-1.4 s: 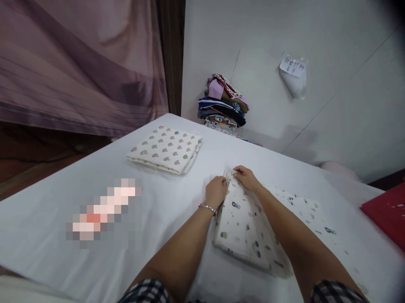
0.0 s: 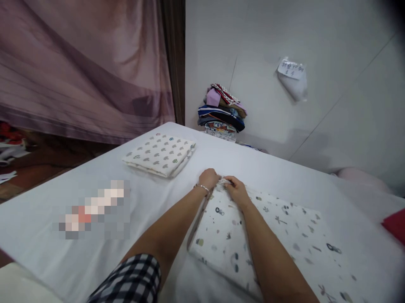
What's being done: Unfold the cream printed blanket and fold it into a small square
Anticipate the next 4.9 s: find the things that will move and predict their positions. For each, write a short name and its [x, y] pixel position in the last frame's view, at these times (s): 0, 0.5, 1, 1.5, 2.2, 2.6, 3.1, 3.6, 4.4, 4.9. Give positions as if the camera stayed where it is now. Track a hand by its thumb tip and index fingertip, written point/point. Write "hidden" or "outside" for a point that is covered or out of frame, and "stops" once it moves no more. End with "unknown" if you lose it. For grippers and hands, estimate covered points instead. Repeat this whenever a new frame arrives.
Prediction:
cream blanket with small mixed prints: [280, 239] [279, 239] [278, 241] [278, 241] [279, 241] [279, 242] [279, 241] [281, 243] [281, 240] [288, 235]
left hand: [220, 178]/[216, 178] [219, 175]/[216, 176] [217, 173]/[214, 174] [214, 180]/[213, 182] [211, 179]/[209, 180] [212, 187]/[210, 190] [211, 188]/[209, 189] [213, 189]/[209, 191] [210, 194]/[208, 198] [209, 195]/[208, 198]

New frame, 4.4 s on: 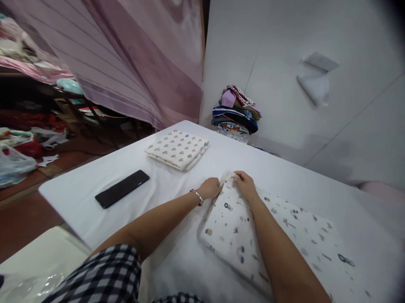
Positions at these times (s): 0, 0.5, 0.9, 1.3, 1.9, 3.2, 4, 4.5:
cream blanket with small mixed prints: [289, 241] [296, 237] [260, 243] [259, 245] [257, 246] stops
left hand: [220, 189]/[218, 193] [219, 191]/[218, 193] [218, 196]/[218, 196] [216, 205]/[214, 206] [211, 208]/[212, 203] [196, 237]/[202, 238] [202, 240]/[193, 249] [199, 240]/[187, 247]

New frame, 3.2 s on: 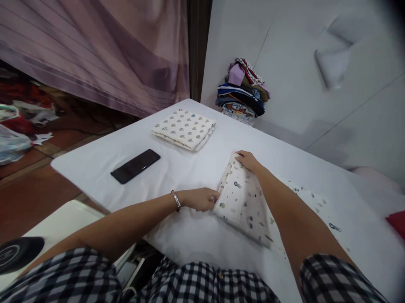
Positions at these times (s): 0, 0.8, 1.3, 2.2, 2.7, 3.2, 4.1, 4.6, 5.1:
cream blanket with small mixed prints: [262, 214] [261, 213] [261, 215] [261, 214] [261, 213] [259, 212] [252, 209] [253, 211] [275, 207]
left hand: [211, 208]/[216, 209] [217, 210]/[208, 217] [214, 210]/[203, 216] [232, 183]/[228, 178] [230, 184]/[228, 184] [229, 183]/[228, 182] [226, 183]/[229, 181] [226, 182]/[229, 179] [223, 178]/[224, 180]
right hand: [237, 158]/[234, 155] [237, 158]/[234, 154] [236, 159]/[233, 155] [236, 159]/[233, 155] [235, 159]/[232, 155] [235, 157]/[233, 154] [232, 162]/[233, 154] [231, 163]/[234, 155] [232, 173]/[234, 165]

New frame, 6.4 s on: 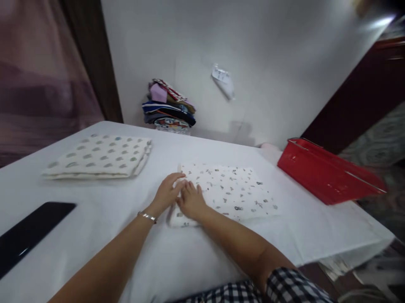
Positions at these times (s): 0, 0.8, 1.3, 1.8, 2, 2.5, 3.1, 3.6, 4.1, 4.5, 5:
cream blanket with small mixed prints: [225, 192] [218, 194] [221, 194] [220, 196] [222, 196] [219, 199] [222, 195] [225, 194] [220, 194] [223, 192] [227, 193]
left hand: [183, 182]/[185, 177] [187, 194]/[186, 184] [202, 188]/[195, 177] [198, 190]/[192, 179] [196, 192]/[192, 180] unknown
right hand: [176, 198]/[179, 184] [260, 199]/[259, 193] [262, 182]/[260, 184] [250, 167]/[252, 172] [252, 165]/[253, 170] [252, 166]/[250, 165] [251, 168]/[252, 167] [247, 168]/[246, 163] [230, 178]/[227, 171] [244, 187]/[242, 181] [236, 195]/[233, 188]

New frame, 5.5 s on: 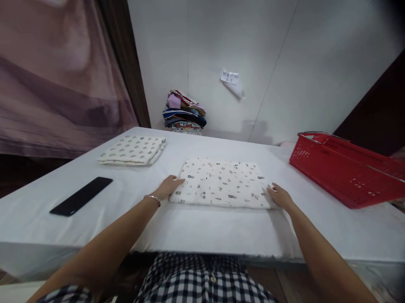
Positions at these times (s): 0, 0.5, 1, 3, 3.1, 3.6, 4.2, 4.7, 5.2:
cream blanket with small mixed prints: [221, 182] [220, 182] [223, 183] [223, 192] [224, 194] [223, 177] [221, 173] [221, 172] [218, 173]
left hand: [185, 181]/[178, 180] [181, 189]/[174, 183] [180, 184]/[177, 180] unknown
right hand: [269, 189]/[272, 185] [276, 210]/[271, 197] [277, 207]/[264, 197] [266, 167]/[268, 163] [261, 168]/[262, 165] [255, 160]/[256, 157] [236, 173]/[235, 169] [207, 180]/[205, 179] [181, 180]/[177, 181]

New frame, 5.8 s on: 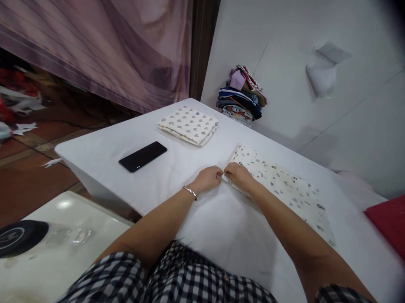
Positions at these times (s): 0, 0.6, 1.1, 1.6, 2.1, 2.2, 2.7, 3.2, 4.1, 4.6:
cream blanket with small mixed prints: [276, 185] [275, 183] [272, 184] [270, 184] [264, 185] stops
left hand: [219, 179]/[223, 177] [219, 179]/[221, 179] [225, 180]/[222, 177] [222, 177]/[221, 180] [223, 177]/[222, 180] [223, 177]/[222, 179] [223, 177]/[222, 180] [223, 177]/[221, 180] [227, 175]/[223, 179] [226, 176]/[225, 176]
right hand: [228, 173]/[224, 176] [240, 165]/[235, 163] [237, 161]/[233, 160] [236, 160]/[234, 162] [236, 160]/[234, 161] [236, 160]/[234, 161] [237, 159]/[236, 160] [235, 160]/[233, 161] stops

